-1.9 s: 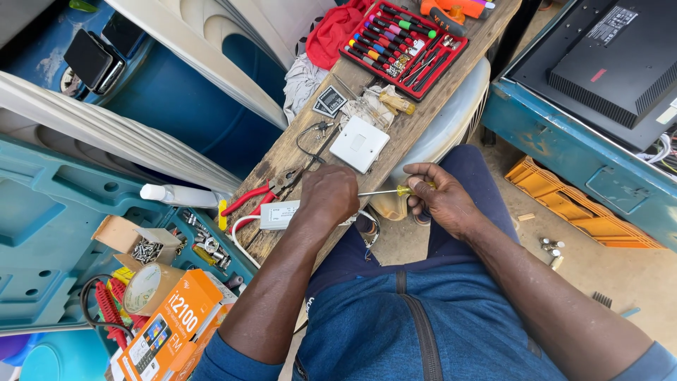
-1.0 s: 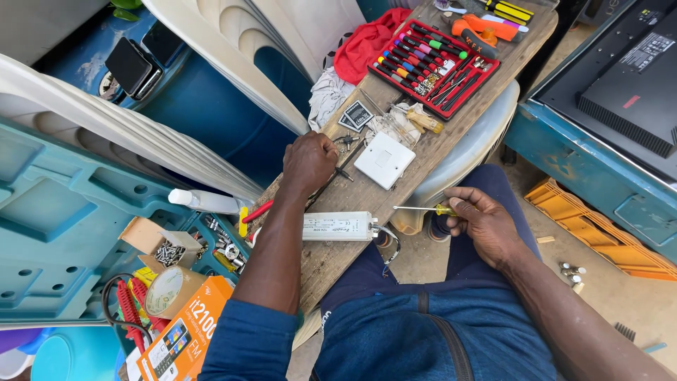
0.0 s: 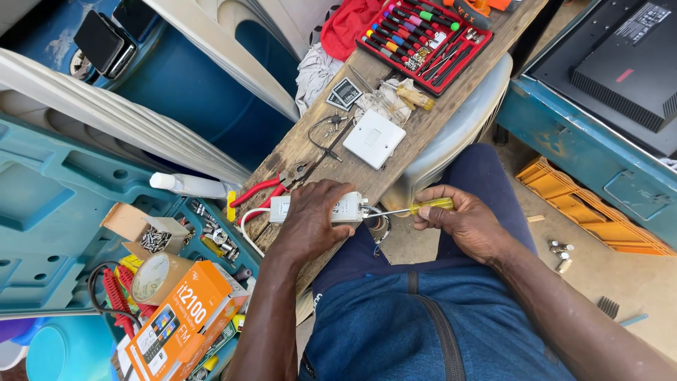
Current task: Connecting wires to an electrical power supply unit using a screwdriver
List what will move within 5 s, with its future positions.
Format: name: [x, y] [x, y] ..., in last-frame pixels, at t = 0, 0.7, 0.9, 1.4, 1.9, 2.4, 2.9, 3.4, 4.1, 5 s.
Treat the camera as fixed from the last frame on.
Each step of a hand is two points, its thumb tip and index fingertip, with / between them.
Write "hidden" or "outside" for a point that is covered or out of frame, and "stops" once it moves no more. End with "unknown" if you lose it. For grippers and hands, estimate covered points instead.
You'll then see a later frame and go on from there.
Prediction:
yellow-handled screwdriver: [409, 210] [405, 213] [405, 213] [404, 217] [403, 220] [405, 216] [404, 215] [405, 220] [404, 196] [402, 199]
left hand: [353, 235]/[354, 188] [361, 226]/[359, 189] [360, 226]/[359, 190] [363, 227]/[359, 190] [362, 227]/[359, 192] [361, 226]/[358, 191] [360, 227]/[357, 191] [362, 228]/[357, 192] [358, 208]/[353, 170] [357, 213]/[355, 175]
right hand: [419, 213]/[416, 198] [413, 216]/[408, 202] [414, 215]/[409, 202] [425, 200]/[413, 223] [407, 229]/[403, 211] [414, 212]/[410, 202] [409, 220]/[410, 205] [414, 212]/[408, 213] [417, 178]/[418, 178] [417, 206]/[411, 188]

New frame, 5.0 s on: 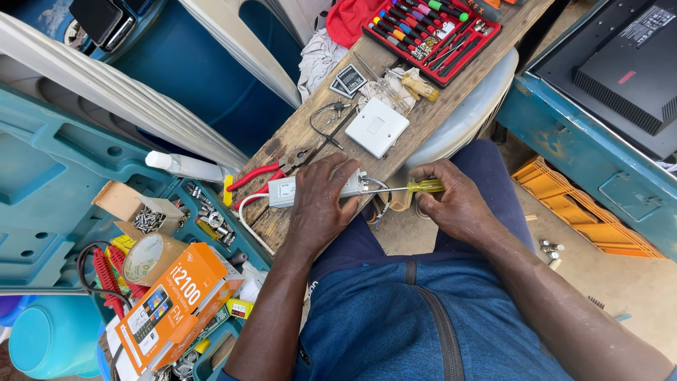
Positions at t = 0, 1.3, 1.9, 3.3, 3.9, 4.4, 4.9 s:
yellow-handled screwdriver: [405, 188] [424, 180] [425, 186] [426, 212] [459, 119] [411, 99] [411, 99]
left hand: [359, 200]/[359, 161] [367, 194]/[367, 186] [321, 118]/[320, 119] [357, 201]/[351, 164] [353, 200]/[341, 162] [350, 191]/[331, 157] [347, 192]/[331, 157]
right hand: [419, 196]/[414, 178] [434, 187]/[441, 166] [434, 191]/[441, 171] [372, 178]/[369, 172] [483, 65]/[468, 58] [393, 46]/[379, 42] [425, 100]/[425, 85]

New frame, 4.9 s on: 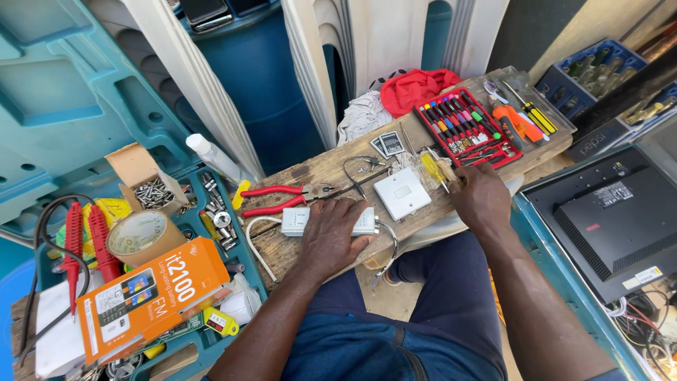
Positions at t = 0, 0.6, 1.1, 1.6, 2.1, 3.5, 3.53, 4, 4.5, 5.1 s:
screwdriver with worn tan handle: [445, 171] [417, 233] [388, 255] [386, 251] [382, 252] [394, 245] [395, 244] [405, 245] [407, 240] [402, 239]
left hand: [371, 240]/[367, 204] [373, 232]/[366, 197] [378, 229]/[367, 196] [379, 225]/[366, 194] [377, 224]/[366, 194] [381, 231]/[367, 198] [382, 230]/[367, 197] [387, 225]/[369, 196] stops
right hand: [454, 185]/[457, 174] [431, 254]/[419, 234] [390, 258]/[382, 255] [391, 253]/[383, 240] [386, 252]/[381, 241] [401, 240]/[394, 232] [401, 241]/[394, 232] [408, 245]/[402, 234] [412, 245]/[410, 234] [410, 244]/[408, 229]

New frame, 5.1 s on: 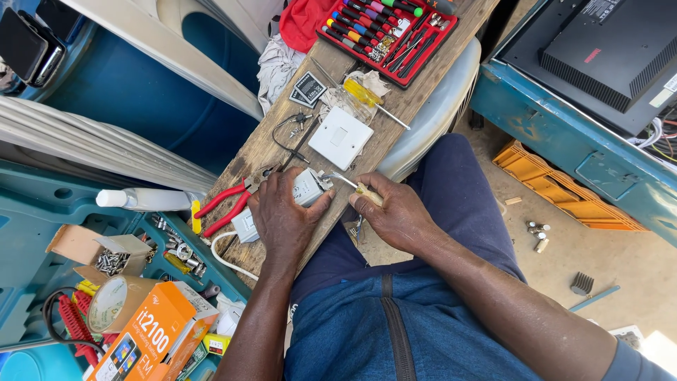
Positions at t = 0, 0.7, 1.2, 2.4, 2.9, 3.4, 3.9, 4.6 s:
silver power supply unit: [278, 206] [280, 220] [274, 223] [273, 223] [274, 221] stops
screwdriver with worn tan handle: [361, 188] [355, 199] [336, 196] [326, 188] [345, 194] [354, 201] [337, 199] [336, 206]
left hand: [331, 191]/[299, 170] [335, 222]/[311, 191] [330, 227]/[307, 194] [327, 227]/[305, 194] [331, 226]/[308, 191] [334, 224]/[310, 189] [333, 226]/[310, 189] [325, 227]/[310, 190]
right hand: [355, 197]/[350, 181] [356, 209]/[351, 190] [319, 200]/[325, 193] [313, 184]/[325, 183] [341, 196]/[339, 186] [359, 201]/[347, 192] [320, 228]/[308, 181] [318, 227]/[316, 188]

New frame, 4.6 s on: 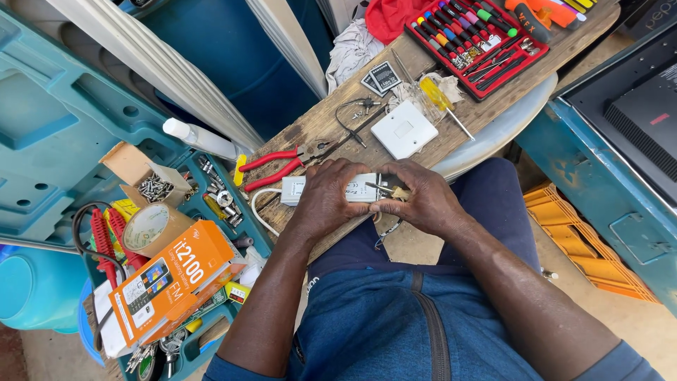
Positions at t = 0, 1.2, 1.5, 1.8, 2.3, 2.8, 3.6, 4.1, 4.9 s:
screwdriver with worn tan handle: [394, 192] [397, 197] [400, 195] [400, 194] [403, 189] [402, 189] [410, 185] [410, 179] [406, 174]
right hand: [371, 207]/[378, 170] [379, 208]/[377, 175] [381, 209]/[380, 175] [382, 208]/[381, 174] [383, 206]/[381, 172] [376, 208]/[375, 172] [387, 188]/[389, 180] [389, 192]/[392, 188] [392, 190]/[393, 186]

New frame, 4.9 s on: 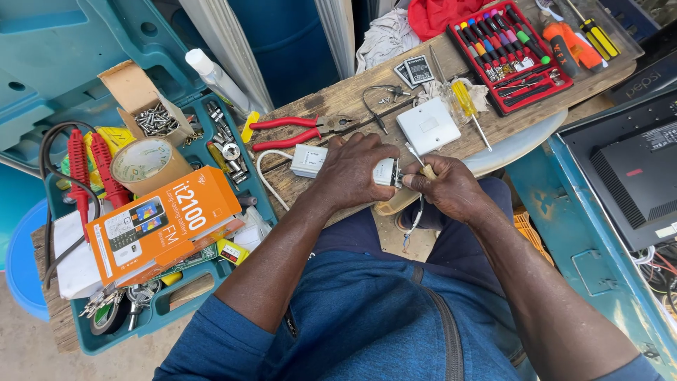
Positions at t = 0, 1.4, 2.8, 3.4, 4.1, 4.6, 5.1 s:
silver power supply unit: [345, 166] [354, 163] [361, 162] [354, 167] [356, 166] [354, 168] [343, 167]
screwdriver with worn tan handle: [425, 167] [430, 174] [431, 176] [433, 180] [435, 177] [432, 178] [424, 181]
left hand: [396, 192]/[399, 155] [375, 182]/[381, 149] [382, 176]/[392, 148] [374, 177]/[385, 152] [373, 175]/[384, 153] [372, 181]/[384, 149] [368, 188]/[371, 136]
right hand: [408, 179]/[409, 176] [413, 176]/[412, 167] [397, 186]/[412, 154] [399, 185]/[412, 152] [402, 181]/[415, 154] [394, 188]/[413, 153] [376, 194]/[397, 154]

